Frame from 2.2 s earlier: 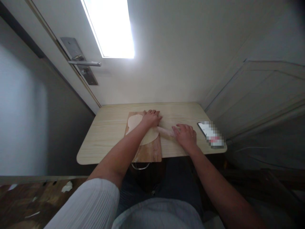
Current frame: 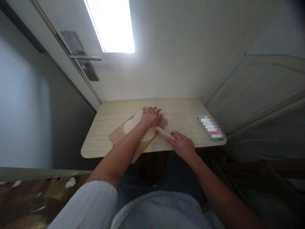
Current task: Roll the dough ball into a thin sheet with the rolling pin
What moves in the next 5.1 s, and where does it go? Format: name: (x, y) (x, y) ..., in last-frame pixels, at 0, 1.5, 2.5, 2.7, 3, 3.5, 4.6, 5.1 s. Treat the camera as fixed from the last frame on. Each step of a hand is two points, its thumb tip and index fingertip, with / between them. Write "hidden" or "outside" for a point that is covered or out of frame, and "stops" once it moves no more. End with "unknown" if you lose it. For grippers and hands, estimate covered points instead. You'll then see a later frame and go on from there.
wooden rolling pin: (163, 133) (163, 135) (162, 135) (164, 134) (166, 133) (163, 131) (149, 135) (152, 133)
wooden cutting board with metal handle: (138, 132) (138, 132) (138, 132) (138, 132) (138, 132) (139, 137) (145, 141) (144, 141)
flattened dough sheet: (141, 126) (141, 126) (141, 126) (141, 126) (141, 126) (139, 128) (143, 136) (143, 136)
left hand: (161, 115)/(161, 110) (163, 118)/(163, 112) (162, 120)/(161, 113) (166, 118)/(166, 112) (169, 118)/(168, 115) (155, 115)/(154, 117) (133, 125)/(132, 118) (143, 125)/(143, 118)
right hand: (167, 138)/(171, 136) (166, 143)/(169, 138) (165, 144)/(167, 140) (167, 142)/(170, 138) (168, 140)/(170, 138) (169, 140)/(171, 138) (162, 140)/(161, 135) (162, 131)/(167, 127)

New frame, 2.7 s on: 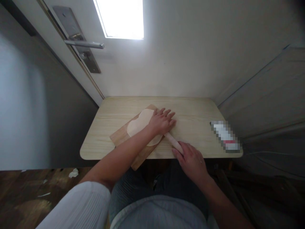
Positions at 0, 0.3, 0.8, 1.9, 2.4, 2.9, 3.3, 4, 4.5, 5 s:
wooden rolling pin: (172, 139) (173, 138) (170, 135) (154, 140) (158, 137) (159, 132) (159, 129) (153, 135) (153, 134) (154, 130)
wooden cutting board with metal handle: (142, 134) (142, 134) (142, 139) (150, 145) (148, 145) (148, 145) (148, 145) (152, 153) stops
flattened dough sheet: (145, 127) (145, 127) (144, 130) (147, 138) (147, 139) (147, 139) (147, 139) (148, 146) stops
left hand: (176, 121)/(175, 114) (178, 121)/(177, 117) (163, 117)/(160, 118) (137, 127)/(136, 118) (149, 128)/(149, 119) (152, 119)/(153, 114) (152, 114)/(151, 113) (140, 127)/(142, 122) (146, 124)/(145, 120) (146, 118)/(146, 114)
right hand: (174, 149)/(177, 144) (176, 147)/(177, 144) (177, 147)/(178, 144) (169, 147)/(168, 140) (170, 137)/(175, 131) (172, 130)/(175, 128) (171, 126)/(174, 129) (164, 139)/(172, 142) (160, 132)/(166, 127) (161, 123)/(165, 121)

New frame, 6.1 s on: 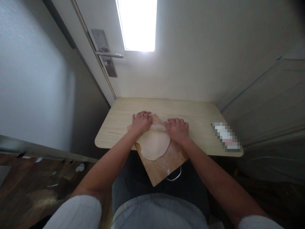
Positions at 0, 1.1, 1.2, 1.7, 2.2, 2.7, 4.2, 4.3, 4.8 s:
wooden rolling pin: (158, 128) (158, 128) (158, 127) (159, 124) (162, 126) (172, 139) (171, 129) (171, 129) (170, 135)
wooden cutting board with metal handle: (157, 146) (157, 146) (157, 146) (157, 146) (157, 146) (155, 146) (155, 139) stops
left hand: (151, 118)/(151, 114) (152, 119)/(151, 116) (152, 117)/(152, 114) (153, 112)/(152, 111) (143, 121)/(143, 119) (144, 133)/(141, 124) (165, 115)/(164, 112) (165, 115)/(164, 112) (163, 126)/(162, 120)
right hand: (166, 123)/(169, 121) (165, 126)/(168, 122) (165, 124)/(168, 120) (162, 124)/(163, 121) (174, 134)/(175, 131) (179, 147)/(180, 144) (180, 128)/(182, 125) (180, 127)/(183, 125) (178, 141)/(178, 134)

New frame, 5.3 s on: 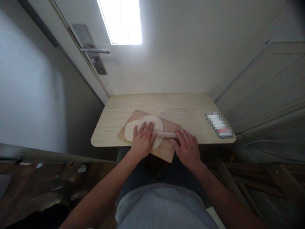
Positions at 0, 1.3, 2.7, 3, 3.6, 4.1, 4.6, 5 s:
wooden rolling pin: (163, 134) (156, 125) (153, 133) (153, 136) (153, 142) (150, 139) (146, 129) (143, 123)
wooden cutting board with metal handle: (151, 134) (150, 130) stops
flattened dough sheet: (145, 131) (150, 124) (149, 123) (149, 123) (149, 123) (149, 123) (147, 124) (146, 123)
left hand: (156, 135)/(155, 124) (150, 108)/(148, 105) (146, 127)/(146, 119) (145, 132)/(145, 123) (143, 143)/(141, 131) (146, 143)/(140, 131) (140, 129)/(135, 121) (134, 119)/(130, 114)
right hand: (173, 140)/(174, 131) (163, 130)/(163, 126) (160, 137)/(164, 126) (159, 142)/(164, 131) (158, 155)/(165, 140) (157, 145)/(162, 132) (151, 127)/(152, 115) (144, 115)/(146, 106)

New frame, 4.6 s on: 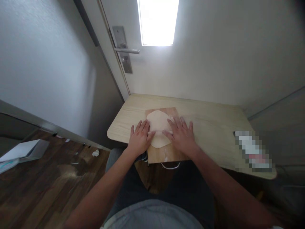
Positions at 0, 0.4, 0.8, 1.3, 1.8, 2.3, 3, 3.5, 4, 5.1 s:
wooden rolling pin: (159, 134) (157, 126) (156, 130) (159, 140) (162, 128) (161, 124) (161, 126) (161, 123) (161, 136) (168, 121)
left hand: (153, 132)/(150, 123) (149, 120)/(147, 114) (148, 125)/(148, 117) (153, 140)/(151, 127) (158, 118)/(158, 111) (158, 109)/(157, 106) (158, 113)/(158, 109) (158, 110)/(157, 108) (158, 129)/(158, 121) (166, 110)/(165, 106)
right hand: (165, 132)/(169, 121) (159, 118)/(164, 110) (162, 124)/(168, 115) (165, 146)/(171, 133) (165, 121)/(170, 114) (164, 114)/(169, 107) (164, 117)/(169, 110) (164, 112)/(169, 106) (164, 135)/(169, 125) (172, 115)/(178, 110)

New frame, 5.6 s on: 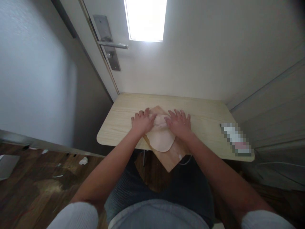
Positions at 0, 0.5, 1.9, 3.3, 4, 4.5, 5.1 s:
wooden rolling pin: (160, 126) (161, 135) (155, 124) (157, 123) (157, 118) (157, 124) (156, 130)
left hand: (155, 116)/(149, 110) (151, 143)/(151, 138) (148, 112)/(146, 110) (152, 111)/(151, 107) (152, 105)/(153, 105) unknown
right hand: (167, 119)/(170, 112) (172, 128)/(175, 124) (161, 115)/(164, 107) (162, 115)/(167, 109) (164, 107)/(168, 105) (163, 118)/(168, 112) (162, 130)/(169, 120)

